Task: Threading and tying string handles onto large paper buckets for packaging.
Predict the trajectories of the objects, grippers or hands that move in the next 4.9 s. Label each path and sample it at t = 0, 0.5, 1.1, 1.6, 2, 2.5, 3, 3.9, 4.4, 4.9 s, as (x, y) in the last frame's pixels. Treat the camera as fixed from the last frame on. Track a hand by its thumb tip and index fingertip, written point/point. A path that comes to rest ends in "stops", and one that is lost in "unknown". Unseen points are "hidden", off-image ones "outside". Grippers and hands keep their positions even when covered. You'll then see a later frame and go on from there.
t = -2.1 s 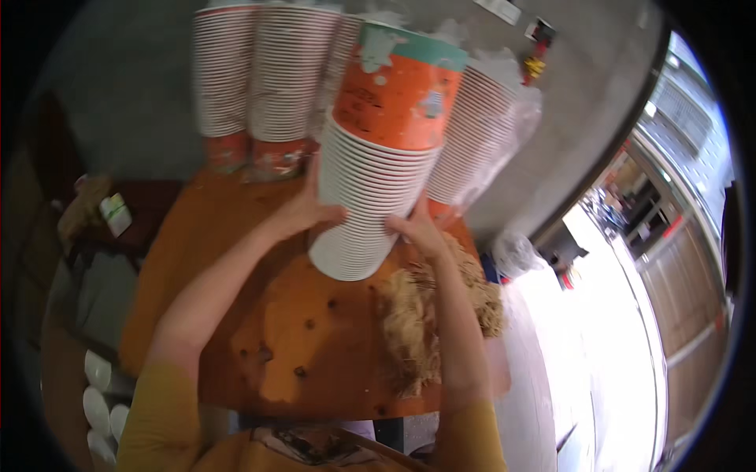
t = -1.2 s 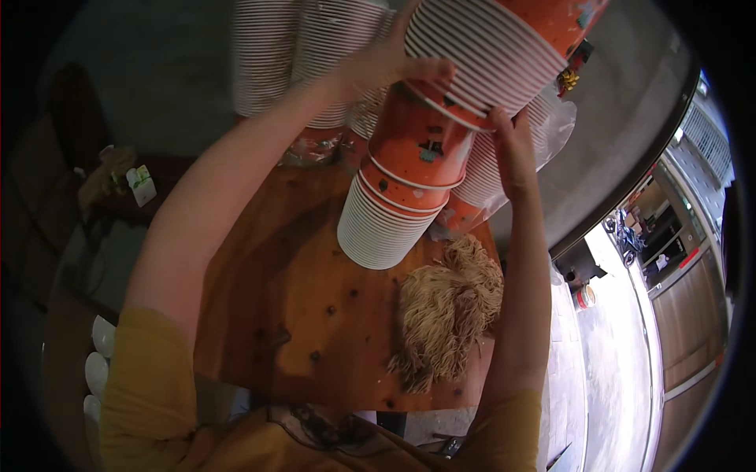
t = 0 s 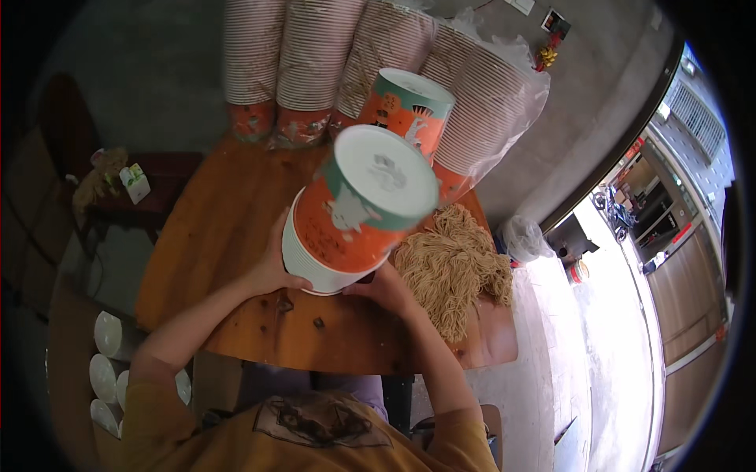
short stack of orange paper buckets: (331, 254) (331, 217) (334, 176) stops
orange trick-or-treat paper bucket: (361, 201) (337, 162) (349, 147) (407, 110) (411, 81) (516, 175) (486, 174) (411, 169) (318, 275) (317, 271)
orange paper bucket: hidden hidden (334, 208) (337, 163) (347, 157) (433, 202) (437, 234) (442, 222) (444, 215) (442, 213)
left hand: (312, 287)/(285, 209) (315, 249)/(284, 185) (313, 167)/(300, 130) (330, 66)/(324, 25) (328, 35)/outside (482, 189)/(477, 130) (425, 146)/(441, 123) (308, 116)/(345, 82) (317, 328)/(352, 305) (359, 359)/(383, 333)
right hand: (343, 292)/(351, 245) (348, 245)/(367, 207) (358, 181)/(393, 152) (406, 158)/(457, 111) (398, 135)/(466, 87) (507, 230)/(528, 213) (492, 242)/(528, 207) (495, 246)/(493, 241) (448, 272)/(439, 254) (420, 293)/(423, 289)

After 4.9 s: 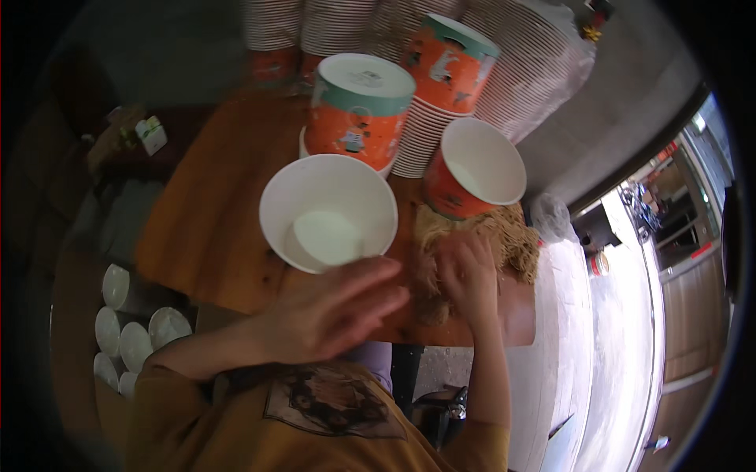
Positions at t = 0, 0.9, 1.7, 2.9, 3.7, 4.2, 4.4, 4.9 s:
orange trick-or-treat paper bucket: (328, 215) (328, 215) (333, 216) (332, 214) (329, 222) (335, 224) (341, 227) (342, 226)
piece of tan twine: hidden hidden (373, 284) (378, 269) (383, 247) (391, 253) (402, 249) (412, 253)
left hand: (367, 322)/(397, 293) (351, 332)/(338, 322) (342, 280)/(353, 261) (358, 259)/(351, 259) (379, 262)/(387, 247) (390, 256)/(392, 259) (395, 267)/(396, 271) (400, 264)/(401, 269)
right hand: (444, 255)/(447, 251) (360, 330)/(366, 300) (367, 283)/(378, 286) (370, 270)/(373, 270) (395, 246)/(393, 247) (407, 249)/(399, 246) (421, 233)/(411, 225) (401, 274)/(415, 268)

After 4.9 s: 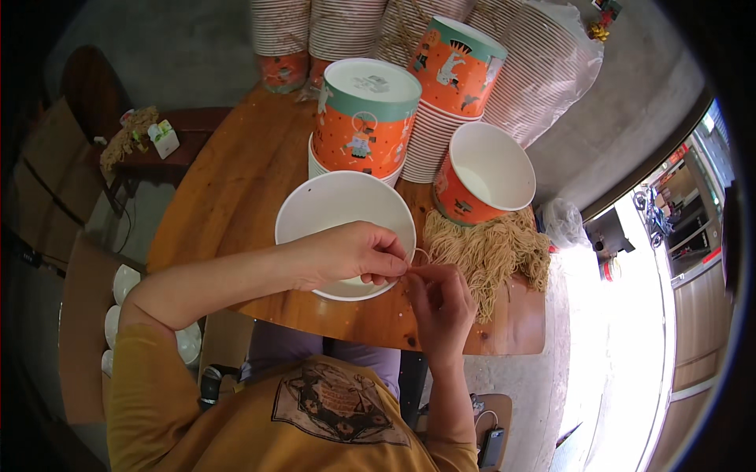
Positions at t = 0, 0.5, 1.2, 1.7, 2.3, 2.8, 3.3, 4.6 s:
orange trick-or-treat paper bucket: (345, 232) (348, 227) (356, 232) (358, 231) (374, 233) stops
piece of tan twine: (416, 260) (416, 262) (404, 268) (407, 267) (410, 277) (409, 275) (413, 277) (417, 282)
left hand: (403, 271)/(404, 276) (403, 275)/(403, 273) (401, 272)/(407, 262) (398, 272)/(418, 247) (397, 280)/(397, 272) (396, 277)/(397, 268) (399, 276)/(394, 266) (409, 279)/(418, 252)
right hand: (405, 280)/(419, 275) (411, 277)/(415, 279) (410, 291)/(414, 277) (407, 275)/(416, 271) (410, 280)/(415, 280) (407, 280)/(418, 277) (406, 280)/(419, 280) (422, 292)/(431, 281)

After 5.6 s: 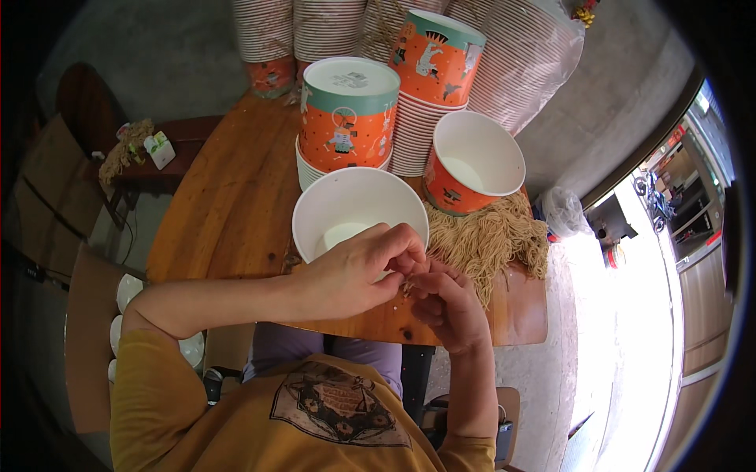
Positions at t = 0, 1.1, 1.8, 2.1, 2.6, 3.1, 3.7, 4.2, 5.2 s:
left hand: (401, 280)/(411, 259) (391, 275)/(404, 252) (391, 273)/(401, 255) (389, 272)/(401, 254) (399, 286)/(411, 266) (400, 286)/(402, 277) (401, 281)/(396, 272) (401, 280)/(397, 269) (353, 297)/(356, 277)
right hand: (419, 276)/(417, 277) (398, 284)/(406, 272) (402, 288)/(415, 282) (403, 291)/(418, 283) (413, 286)/(422, 279) (423, 289)/(434, 282) (419, 290)/(425, 278) (422, 290)/(425, 286) (435, 300)/(442, 290)

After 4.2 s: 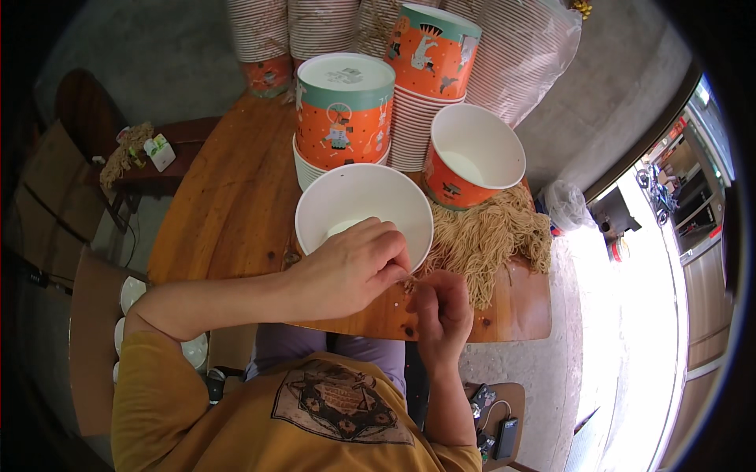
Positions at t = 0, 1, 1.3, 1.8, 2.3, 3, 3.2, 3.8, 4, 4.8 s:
orange trick-or-treat paper bucket: (364, 221) (364, 226) (377, 237) (369, 242) (368, 238) (358, 233) (331, 229) (299, 216) stops
piece of tan twine: (412, 278) (411, 286) (363, 266) (343, 250) (344, 242) (344, 237) (353, 215) (324, 210) (358, 199) (351, 218)
left hand: (400, 276)/(396, 266) (352, 294)/(355, 274) (317, 280)/(325, 277) (336, 254)/(327, 250) (300, 266)/(304, 257) (286, 272)/(296, 271) (258, 225)/(265, 220) (348, 298)/(340, 224) (330, 303)/(338, 262) (328, 298)/(327, 275)
right hand: (422, 287)/(425, 283) (435, 297)/(443, 286) (381, 262)/(388, 256) (354, 243)/(364, 243) (372, 226)/(384, 233) (369, 223)/(376, 228) (427, 209)/(412, 213) (391, 196)/(365, 182) (440, 214)/(421, 196) (353, 301)/(358, 294)

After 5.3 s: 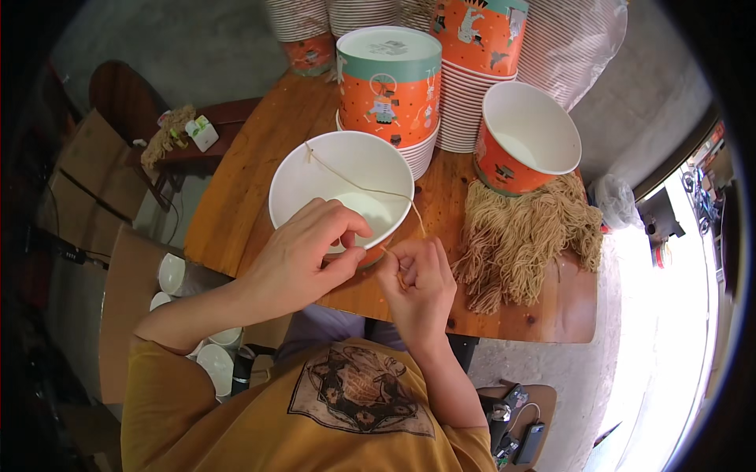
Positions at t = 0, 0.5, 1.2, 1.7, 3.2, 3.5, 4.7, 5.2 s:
orange trick-or-treat paper bucket: (341, 195) (342, 194) (339, 193) (350, 192) (356, 202) (354, 203) (350, 198) (356, 200)
piece of tan twine: (402, 197) (400, 196) (402, 200) (405, 193) (418, 221) (417, 226) hidden (405, 227)
left hand: (357, 253)/(359, 234) (356, 241)/(361, 221) (362, 222)/(358, 219) (381, 213)/(390, 198) (407, 237)/(409, 243) (399, 240)/(395, 247) (389, 230)/(397, 225) (394, 230)/(401, 226)
right hand: (390, 259)/(400, 256) (384, 252)/(396, 250) (386, 248)/(395, 245) (390, 214)/(392, 220) (418, 252)/(429, 248) (405, 255)/(421, 245) (401, 260)/(395, 245) (442, 236)/(433, 229)

